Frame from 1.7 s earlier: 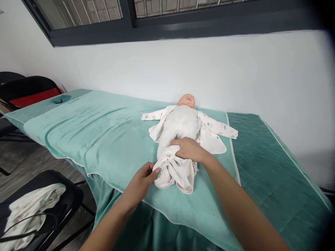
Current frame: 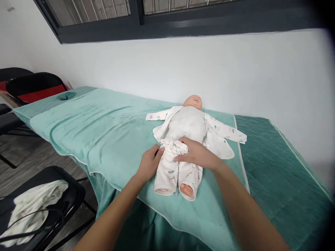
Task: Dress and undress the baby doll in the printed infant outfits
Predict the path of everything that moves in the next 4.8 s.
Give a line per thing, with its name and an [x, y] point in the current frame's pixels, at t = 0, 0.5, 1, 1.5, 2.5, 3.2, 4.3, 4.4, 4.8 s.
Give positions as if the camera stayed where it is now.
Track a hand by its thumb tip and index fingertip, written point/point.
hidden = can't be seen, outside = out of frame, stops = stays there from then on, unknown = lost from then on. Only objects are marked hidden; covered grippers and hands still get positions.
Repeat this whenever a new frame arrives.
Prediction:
white printed baby pants: [178, 167] [179, 162] [178, 160] [177, 161] [177, 158] [178, 155] stops
left hand: [163, 148]/[160, 156] [163, 140]/[161, 143] [165, 133]/[166, 134] [171, 139]/[174, 137] [175, 136]/[178, 134] [171, 126]/[171, 129] [166, 124]/[166, 125] [167, 124]/[166, 125] [169, 127]/[169, 126]
right hand: [177, 156]/[177, 146] [182, 144]/[183, 142] [185, 140]/[185, 138] [184, 145]/[184, 144] [193, 135]/[191, 139] [195, 132]/[194, 133] [202, 134]/[205, 131] [201, 133]/[204, 131] [202, 131]/[203, 134]

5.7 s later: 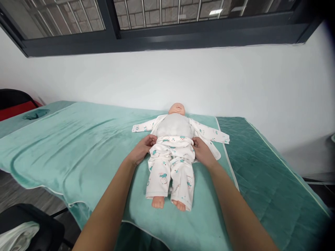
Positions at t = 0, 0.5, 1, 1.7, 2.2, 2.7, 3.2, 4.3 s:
left hand: [156, 152]/[158, 141] [158, 143]/[161, 135] [159, 139]/[161, 137] [158, 137]/[158, 136] [160, 140]/[161, 138] [162, 127]/[160, 129] [161, 127]/[160, 129] [161, 124]/[159, 126]
right hand: [189, 144]/[188, 143] [187, 145]/[187, 141] [188, 146]/[185, 139] [194, 142]/[193, 139] [186, 143]/[188, 139] [186, 136]/[190, 137] [188, 127]/[192, 130] [187, 124]/[189, 129]

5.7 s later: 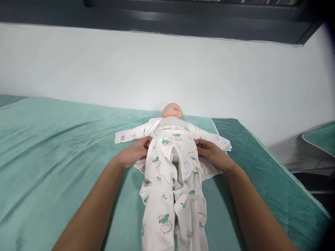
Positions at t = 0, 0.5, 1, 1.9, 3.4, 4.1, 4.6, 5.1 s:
white printed baby pants: [174, 183] [173, 182] [175, 183] [174, 184] [173, 189] [173, 187] [170, 187] [169, 179]
right hand: [192, 147]/[194, 149] [193, 147]/[196, 148] [192, 149]/[189, 147] [189, 151]/[183, 146] [188, 144]/[184, 144] [194, 138]/[194, 136] [177, 135]/[182, 133] [177, 122]/[182, 127]

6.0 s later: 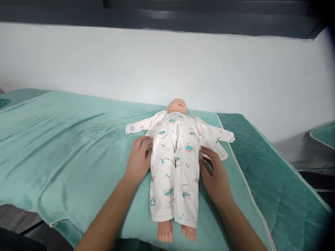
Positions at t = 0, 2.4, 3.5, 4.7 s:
white printed baby shirt: [201, 136] [202, 136] [178, 134] [179, 136]
left hand: [151, 149]/[155, 145] [148, 158]/[150, 158] [143, 140]/[143, 138] [166, 113]/[162, 115]

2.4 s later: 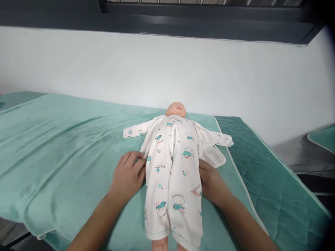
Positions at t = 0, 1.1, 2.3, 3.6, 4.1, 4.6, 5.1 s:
white printed baby shirt: [200, 141] [175, 140] [176, 141] [176, 144] stops
left hand: [144, 164]/[147, 164] [139, 145]/[139, 143] [163, 117]/[159, 120] [177, 117]/[176, 118] [176, 120]/[176, 118] [177, 119]/[179, 121] [175, 119]/[177, 118]

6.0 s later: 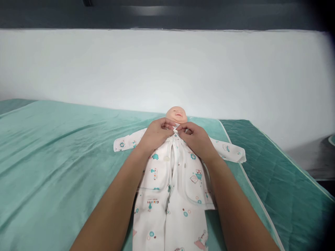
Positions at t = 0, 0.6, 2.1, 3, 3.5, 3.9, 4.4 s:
left hand: [174, 133]/[176, 127] [177, 131]/[177, 134] [173, 127]/[176, 127] [172, 130]/[177, 130] [176, 144]/[173, 145] [177, 142]/[177, 144] [176, 142]/[171, 142]
right hand: [180, 132]/[178, 132] [182, 134]/[183, 139] [178, 138]/[181, 136] [177, 140]/[176, 132] [183, 148]/[185, 152] [183, 143]/[183, 149] [176, 146]/[176, 143]

